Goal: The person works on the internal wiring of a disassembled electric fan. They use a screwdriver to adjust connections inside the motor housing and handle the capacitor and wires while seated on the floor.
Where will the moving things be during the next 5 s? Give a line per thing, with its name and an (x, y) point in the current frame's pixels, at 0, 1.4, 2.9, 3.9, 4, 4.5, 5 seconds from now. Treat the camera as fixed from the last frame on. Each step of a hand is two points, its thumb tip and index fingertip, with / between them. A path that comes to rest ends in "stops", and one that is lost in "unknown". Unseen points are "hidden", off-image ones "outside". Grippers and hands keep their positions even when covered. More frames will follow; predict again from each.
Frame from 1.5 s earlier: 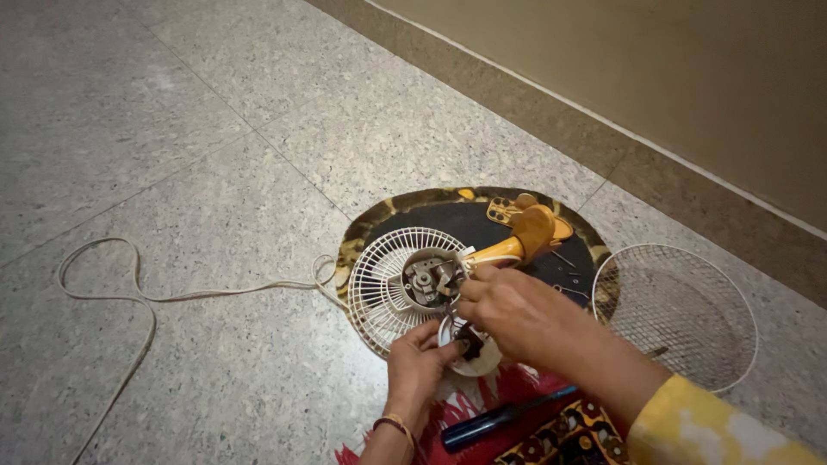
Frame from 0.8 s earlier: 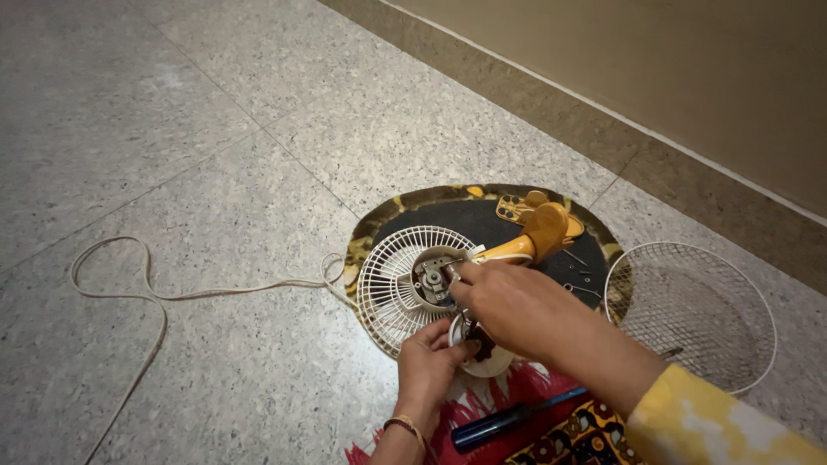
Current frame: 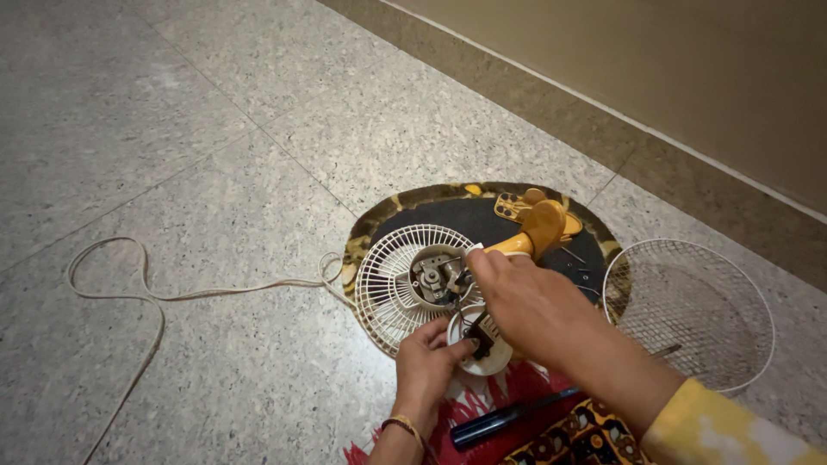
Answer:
right hand: (497, 291)/(485, 265) (498, 313)/(512, 312) (509, 322)/(489, 313) (520, 333)/(482, 299) (504, 333)/(463, 300) (507, 317)/(482, 289) (483, 308)/(499, 292)

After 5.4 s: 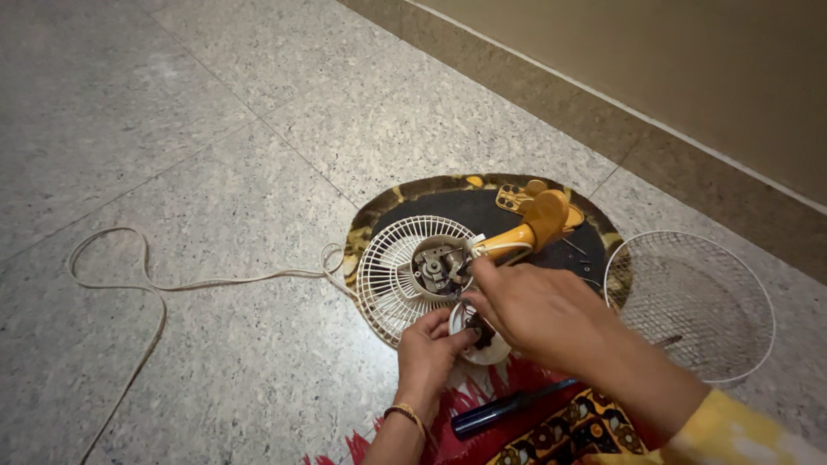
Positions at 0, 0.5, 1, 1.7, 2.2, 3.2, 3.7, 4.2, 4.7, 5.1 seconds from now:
right hand: (483, 305)/(502, 294) (494, 296)/(511, 278) (490, 304)/(502, 286) (487, 299)/(501, 294) (488, 302)/(502, 296) (487, 304)/(508, 294) (509, 310)/(509, 301) (498, 304)/(512, 288) (526, 319)/(494, 287) (498, 296)/(500, 273)

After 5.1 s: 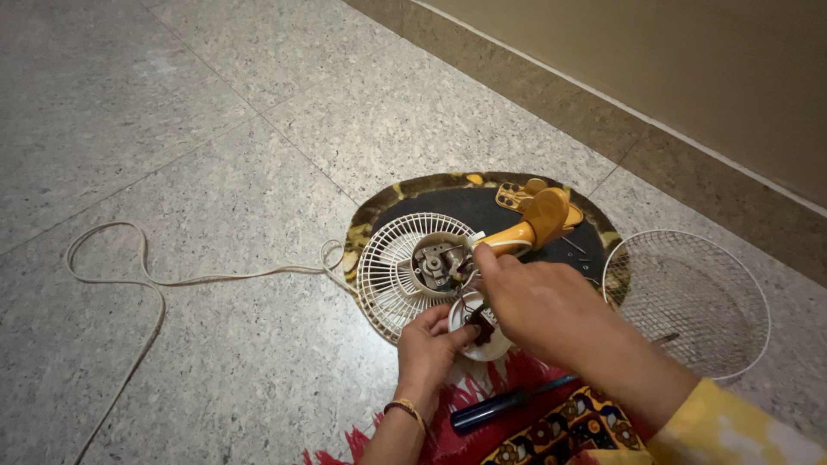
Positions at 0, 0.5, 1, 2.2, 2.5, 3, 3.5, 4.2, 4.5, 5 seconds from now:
green-handled screwdriver: (483, 306) (482, 306) (484, 295) (489, 288) (491, 285) (490, 290) (491, 292) (498, 299) stops
right hand: (498, 293)/(500, 271) (484, 284)/(495, 272) (489, 289)/(489, 275) (499, 280)/(489, 262) (500, 275)/(492, 267) (499, 285)/(493, 269) (508, 289)/(494, 269) (505, 298)/(502, 278) stops

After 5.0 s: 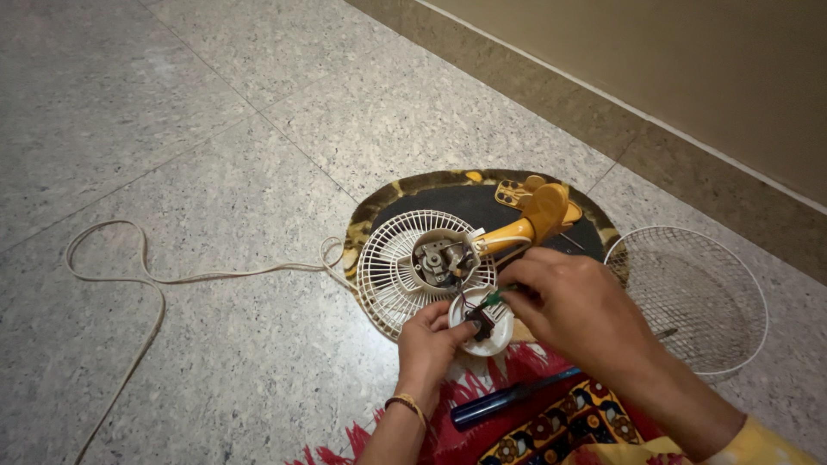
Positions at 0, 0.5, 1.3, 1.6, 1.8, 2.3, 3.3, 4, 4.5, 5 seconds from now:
right hand: (503, 298)/(502, 279) (503, 298)/(500, 278) (503, 298)/(503, 282) (510, 295)/(492, 278) (491, 299)/(490, 274) (487, 297)/(489, 258) (504, 296)/(526, 283) (488, 307)/(485, 270) (491, 301)/(501, 281) (500, 300)/(504, 285)

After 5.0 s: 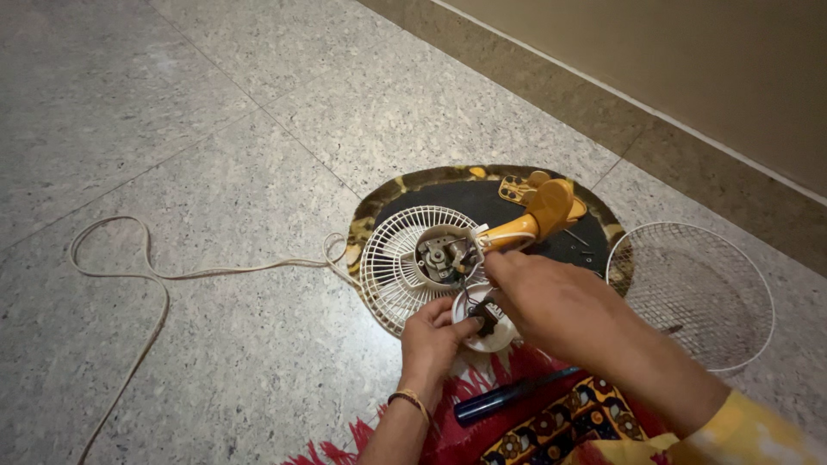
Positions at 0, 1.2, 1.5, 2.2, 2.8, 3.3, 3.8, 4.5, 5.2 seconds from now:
green-handled screwdriver: (490, 297) (604, 253) (590, 274) (604, 272) (632, 268) (635, 264) (617, 267) (531, 299) (531, 286)
left hand: (476, 325)/(470, 305) (476, 320)/(472, 302) (471, 311)/(468, 298) (464, 292)/(439, 278) (560, 279)/(563, 261) (553, 269)/(558, 262) (551, 258)/(553, 247) (434, 276)/(437, 274) (463, 325)/(456, 297)
right hand: (502, 296)/(507, 282) (590, 268)/(589, 253) (584, 284)/(580, 266) (602, 275)/(600, 265) (644, 263)/(631, 259) (649, 259)/(641, 256) (604, 270)/(604, 251) (528, 313)/(521, 298) (479, 327)/(492, 302)

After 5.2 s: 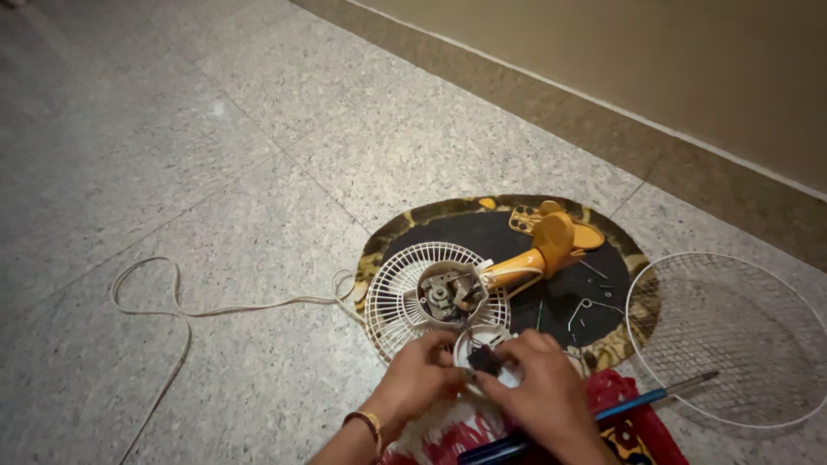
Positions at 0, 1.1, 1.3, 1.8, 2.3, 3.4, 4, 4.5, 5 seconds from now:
green-handled screwdriver: (536, 332) (532, 342) (530, 360) (527, 363) (524, 362) (531, 367) (536, 319) stops
black wired capacitor block: (485, 362) (475, 359) (471, 357) (469, 358) (463, 354) stops
left hand: (465, 375)/(462, 343) (456, 336)/(477, 349) (448, 328)/(491, 351) (445, 326)/(492, 367) (442, 319)/(486, 353) (437, 333)/(467, 338) (474, 368)/(444, 363) (479, 371)/(443, 368) (476, 372)/(446, 356)
right hand: (481, 378)/(496, 350) (490, 387)/(487, 362) (494, 385)/(493, 360) (484, 384)/(476, 341) (485, 369)/(474, 339) (502, 387)/(492, 348) (506, 384)/(496, 332) (495, 384)/(489, 346) (493, 385)/(492, 351)

